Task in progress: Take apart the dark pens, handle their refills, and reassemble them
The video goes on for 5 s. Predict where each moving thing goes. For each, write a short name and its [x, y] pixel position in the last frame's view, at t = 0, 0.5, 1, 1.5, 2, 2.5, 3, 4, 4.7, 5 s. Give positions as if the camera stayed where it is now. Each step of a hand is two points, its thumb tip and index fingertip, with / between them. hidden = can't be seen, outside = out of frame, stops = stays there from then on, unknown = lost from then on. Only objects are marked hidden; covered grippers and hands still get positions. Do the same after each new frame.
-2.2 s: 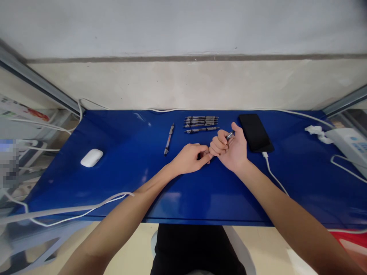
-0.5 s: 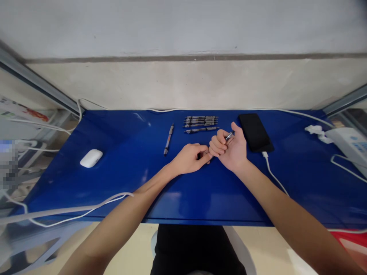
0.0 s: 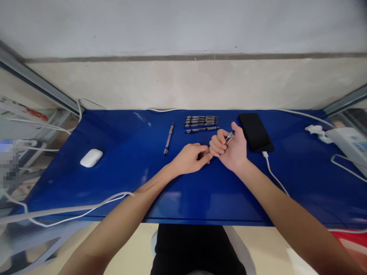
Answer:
dark gray pen: [220, 146] [220, 146] [220, 146] [220, 146] [221, 145] [217, 137] [191, 130] [161, 132] [167, 132] [162, 131]
dark gray pen: [201, 130] [201, 130] [201, 130] [201, 130] [201, 130] [201, 130] [201, 130] [201, 130] [202, 132] [200, 139]
dark gray pen: [169, 139] [169, 139] [169, 139] [169, 139] [169, 139] [169, 139] [169, 139] [169, 139] [170, 135] [164, 132]
left hand: [213, 157]/[208, 163] [213, 156]/[208, 163] [213, 157]/[208, 163] [213, 156]/[208, 163] [216, 160]/[211, 158] [208, 143]/[206, 146] [193, 125]/[196, 132] [163, 129]/[161, 128] [173, 133]/[166, 131] [166, 130]/[160, 129]
right hand: [231, 119]/[229, 142] [232, 119]/[228, 143] [230, 120]/[229, 143] [231, 121]/[228, 143] [239, 118]/[234, 143] [236, 116]/[222, 135] [199, 142]/[205, 159] [202, 143]/[202, 143] [209, 138]/[206, 131] [209, 139]/[206, 139]

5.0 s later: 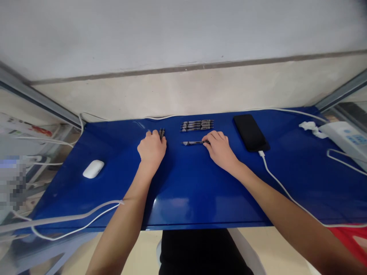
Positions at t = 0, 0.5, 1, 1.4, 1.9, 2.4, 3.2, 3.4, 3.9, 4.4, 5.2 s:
dark gray pen: [197, 143] [198, 142] [197, 142] [197, 142] [197, 142] [195, 139] [197, 135] [197, 134] [197, 136] [198, 144] [198, 145]
left hand: [164, 137]/[158, 136] [192, 147]/[196, 141] [192, 144]/[190, 143] [193, 143]/[191, 149] [194, 144]/[191, 146] [175, 126]/[180, 136] [169, 124]/[173, 131] [176, 124]/[180, 135] [176, 131]/[175, 115] [195, 146]/[193, 143] [197, 146]/[191, 150]
right hand: [206, 142]/[203, 143] [200, 144]/[197, 144] [203, 144]/[200, 142] [205, 143]/[202, 142] [203, 144]/[200, 141] [203, 142]/[200, 141] [203, 141]/[201, 136] [205, 140]/[202, 135] [203, 142]/[200, 137] [199, 147]/[197, 144] [200, 147]/[198, 145]

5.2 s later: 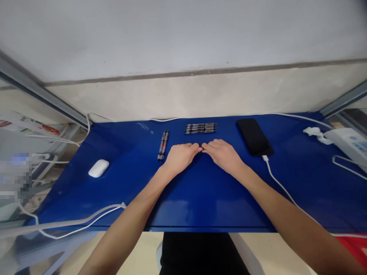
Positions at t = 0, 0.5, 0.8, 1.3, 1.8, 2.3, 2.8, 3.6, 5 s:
dark gray pen: [202, 147] [203, 147] [202, 146] [205, 146] [205, 144] [205, 145] [206, 146] [206, 144] [209, 147]
left hand: [200, 149]/[194, 153] [202, 149]/[196, 154] [202, 147]/[197, 154] [201, 148]/[196, 151] [200, 148]/[199, 147] [200, 148]/[199, 149] [201, 148]/[201, 147] [199, 148]/[201, 147] [204, 148]/[191, 159]
right hand: [204, 150]/[202, 148] [209, 148]/[201, 146] [208, 147]/[201, 145] [205, 147]/[204, 146] [203, 151]/[200, 140] [202, 151]/[199, 139] [203, 149]/[201, 140] [207, 142]/[206, 144] [207, 142]/[209, 153]

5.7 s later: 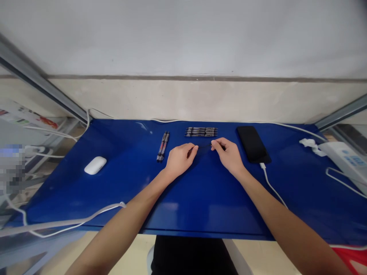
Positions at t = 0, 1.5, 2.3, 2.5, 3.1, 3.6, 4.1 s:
dark gray pen: [221, 146] [217, 139] [216, 140] [216, 143] [215, 141] stops
left hand: [197, 147]/[196, 153] [190, 139]/[185, 153] stops

